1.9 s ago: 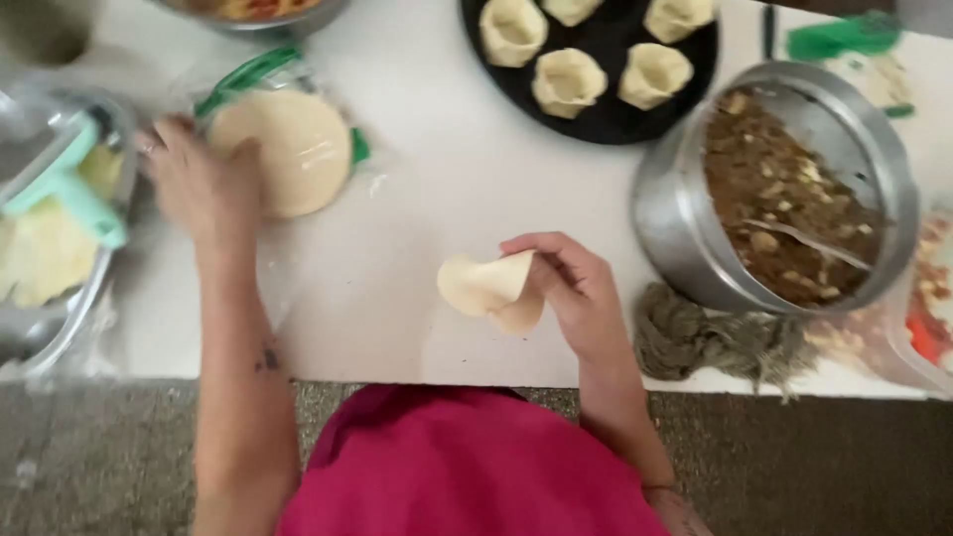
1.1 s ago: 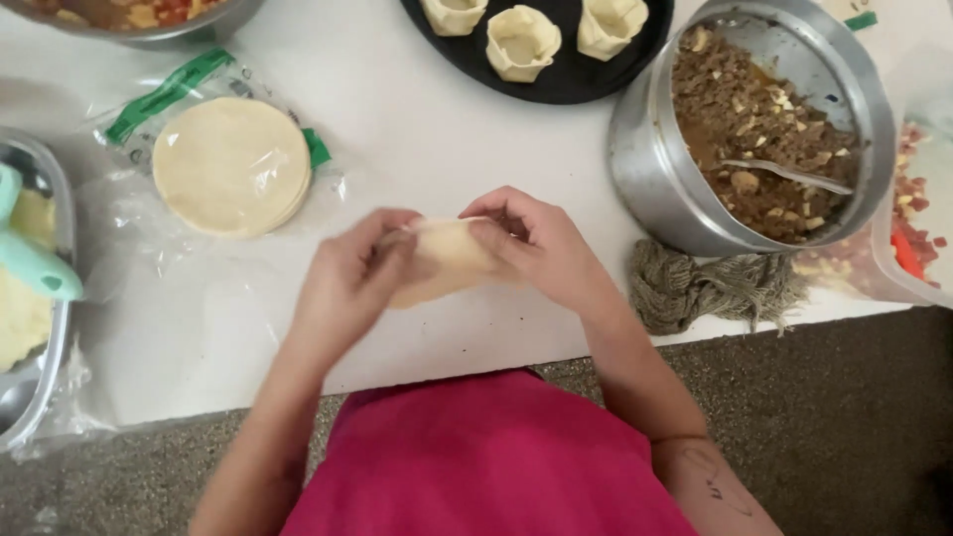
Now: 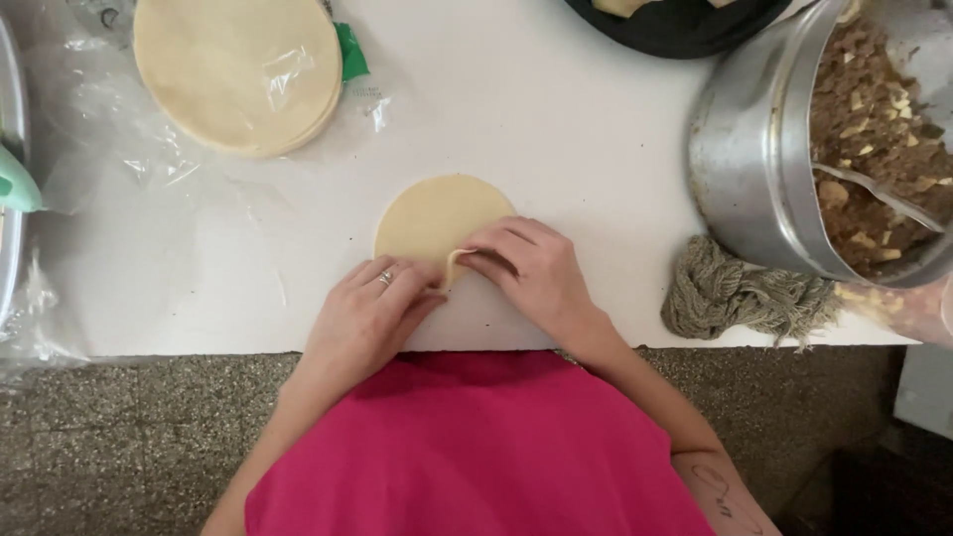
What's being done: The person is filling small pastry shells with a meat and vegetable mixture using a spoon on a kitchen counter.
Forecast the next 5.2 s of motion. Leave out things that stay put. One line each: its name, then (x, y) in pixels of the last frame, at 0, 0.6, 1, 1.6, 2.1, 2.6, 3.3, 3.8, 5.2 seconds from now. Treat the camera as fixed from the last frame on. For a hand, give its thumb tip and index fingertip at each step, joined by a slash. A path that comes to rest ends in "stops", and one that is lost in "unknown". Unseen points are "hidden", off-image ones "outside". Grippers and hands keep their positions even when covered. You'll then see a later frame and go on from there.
dough disc shaped into a pastry shell: (444, 235) (443, 236) (442, 231) (440, 232) (439, 232) (460, 200) (443, 230) (440, 229) (468, 244)
left hand: (437, 294)/(440, 282) (448, 298)/(450, 304) (454, 286)/(455, 286) (458, 291)/(455, 266) (465, 288)/(465, 291) (379, 264)/(466, 231) (414, 280)/(429, 294) (431, 272)/(442, 266) (402, 239)/(403, 256)
right hand: (461, 256)/(463, 250) (474, 256)/(470, 251) (456, 273)/(479, 265) (453, 280)/(460, 251) (460, 280)/(467, 259) (510, 228)/(520, 218) (467, 258)/(458, 249) (458, 272)/(461, 265) (488, 283)/(499, 285)

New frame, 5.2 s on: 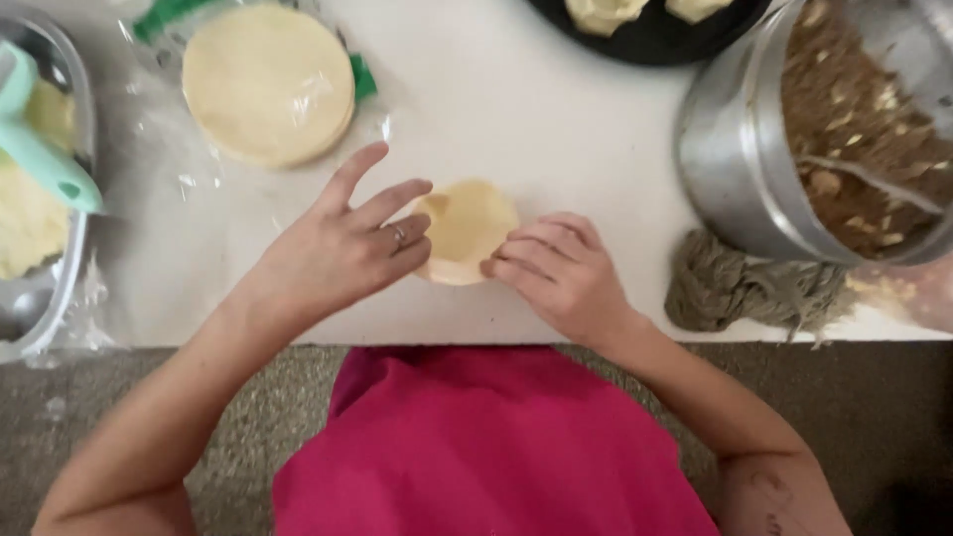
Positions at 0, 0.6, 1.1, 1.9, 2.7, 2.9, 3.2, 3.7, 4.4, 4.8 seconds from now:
dough disc shaped into a pastry shell: (466, 231) (462, 244) (460, 239) (457, 237) (463, 243) (457, 241) (448, 255) (452, 258) (449, 242) (446, 242)
left hand: (407, 229)/(408, 244) (410, 265)/(426, 284) (425, 270)/(447, 277) (444, 268)/(440, 274) (442, 280)/(460, 274) (417, 279)/(429, 275) (380, 256)/(398, 265) (406, 279)/(425, 287) (421, 264)/(444, 266) (423, 259)/(439, 271)
right hand: (485, 266)/(496, 268) (478, 273)/(474, 268) (456, 269)/(485, 276) (444, 275)/(461, 263) (447, 225)/(431, 194) (452, 202)/(457, 192) (472, 244)/(480, 200) (468, 287)/(472, 280) (454, 266)/(457, 254) (452, 272)/(473, 270)

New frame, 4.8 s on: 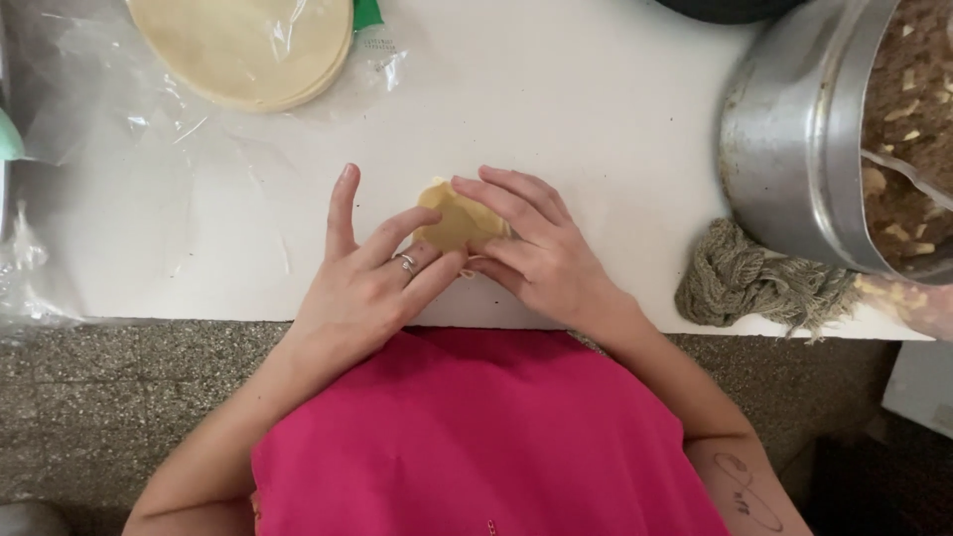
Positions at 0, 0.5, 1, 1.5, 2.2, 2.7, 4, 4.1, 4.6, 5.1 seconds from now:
left hand: (430, 241)/(447, 258) (427, 245)/(456, 249) (443, 252)/(450, 267) (457, 253)/(441, 276) (375, 251)/(427, 254) (400, 237)/(397, 261) (411, 228)/(400, 184) (411, 233)/(399, 182) (410, 239)/(380, 186) (395, 244)/(399, 255)
right hand: (464, 262)/(485, 256) (473, 256)/(478, 251) (459, 258)/(460, 243) (462, 254)/(478, 257) (475, 283)/(465, 226) (476, 231)/(485, 238) (442, 206)/(425, 175) (436, 195)/(416, 167) (446, 189)/(418, 158) (496, 225)/(508, 238)

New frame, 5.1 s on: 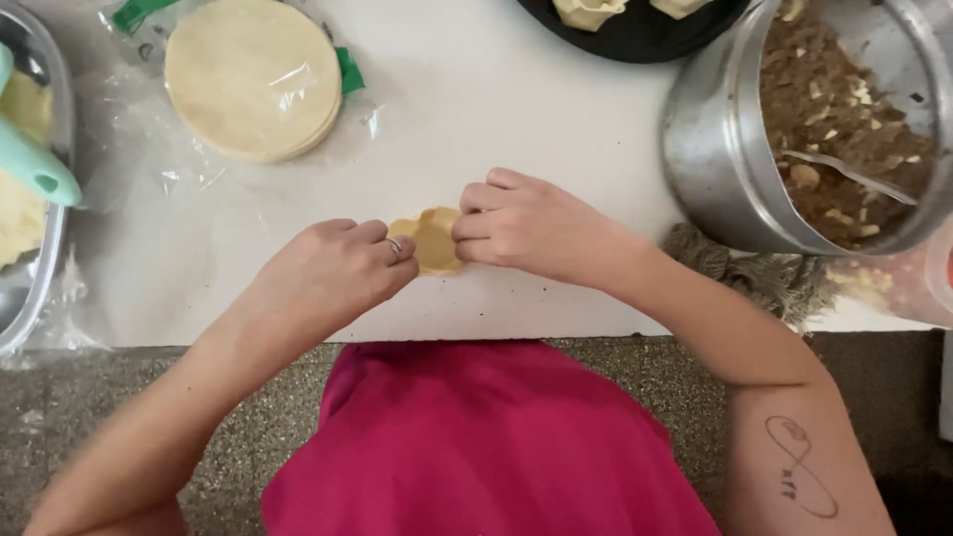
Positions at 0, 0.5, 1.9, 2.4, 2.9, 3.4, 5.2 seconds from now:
dough disc shaped into a pastry shell: (430, 241) (432, 243) outside outside stops
pastry shell: (681, 6) (681, 6) (681, 6) (681, 6) outside outside outside
left hand: (384, 261)/(388, 271) (404, 248)/(384, 214) outside outside outside outside (373, 227)/(387, 219)
right hand: (468, 234)/(480, 245) (446, 242)/(458, 212) outside outside outside outside (591, 379)/(569, 335)

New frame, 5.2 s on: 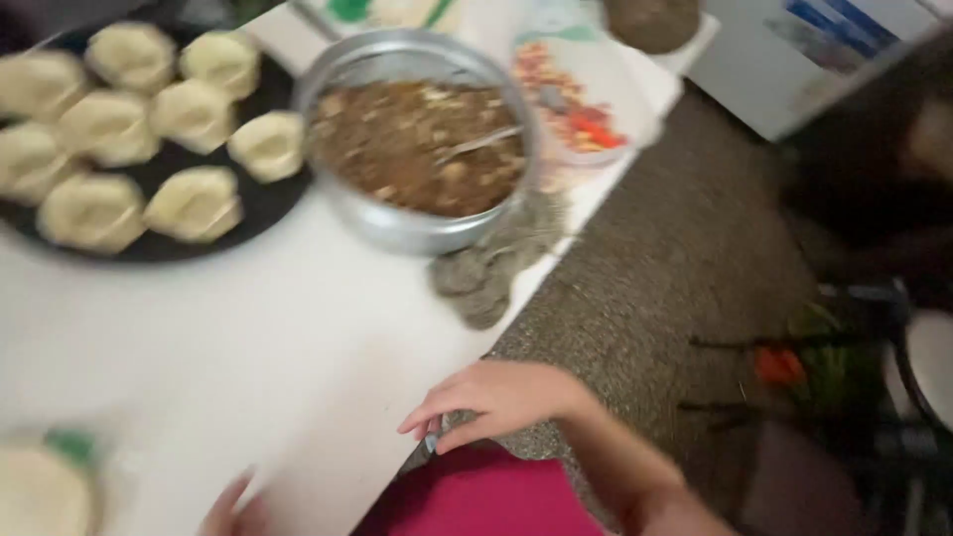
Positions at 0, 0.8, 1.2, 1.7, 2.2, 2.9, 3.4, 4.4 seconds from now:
small cheese slice: hidden outside outside outside outside outside outside (25, 213)
left hand: (239, 492)/(250, 469) outside outside outside outside outside outside (25, 201)/outside
right hand: (439, 451)/(403, 436) outside outside outside outside outside outside/(15, 101) outside

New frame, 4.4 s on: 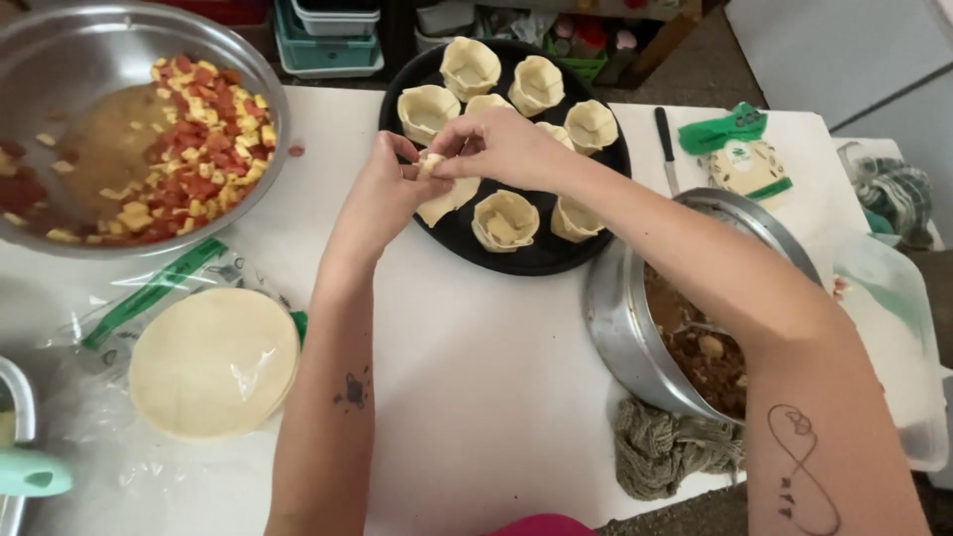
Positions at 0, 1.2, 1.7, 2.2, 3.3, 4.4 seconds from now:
mint green cheese slicer: (22, 472) (22, 472) (22, 472) (22, 472) (22, 472) outside
small cheese slice: (444, 188) (379, 136) (403, 142) (413, 126) hidden hidden
left hand: (448, 178)/(413, 162) (386, 138)/(383, 125) (402, 144)/(374, 118) (396, 136)/(388, 121) (416, 147)/(398, 102) outside
right hand: (433, 171)/(433, 170) (441, 185)/(445, 178) (400, 136)/(399, 136) (421, 112)/(424, 114) (461, 99)/(458, 94) outside

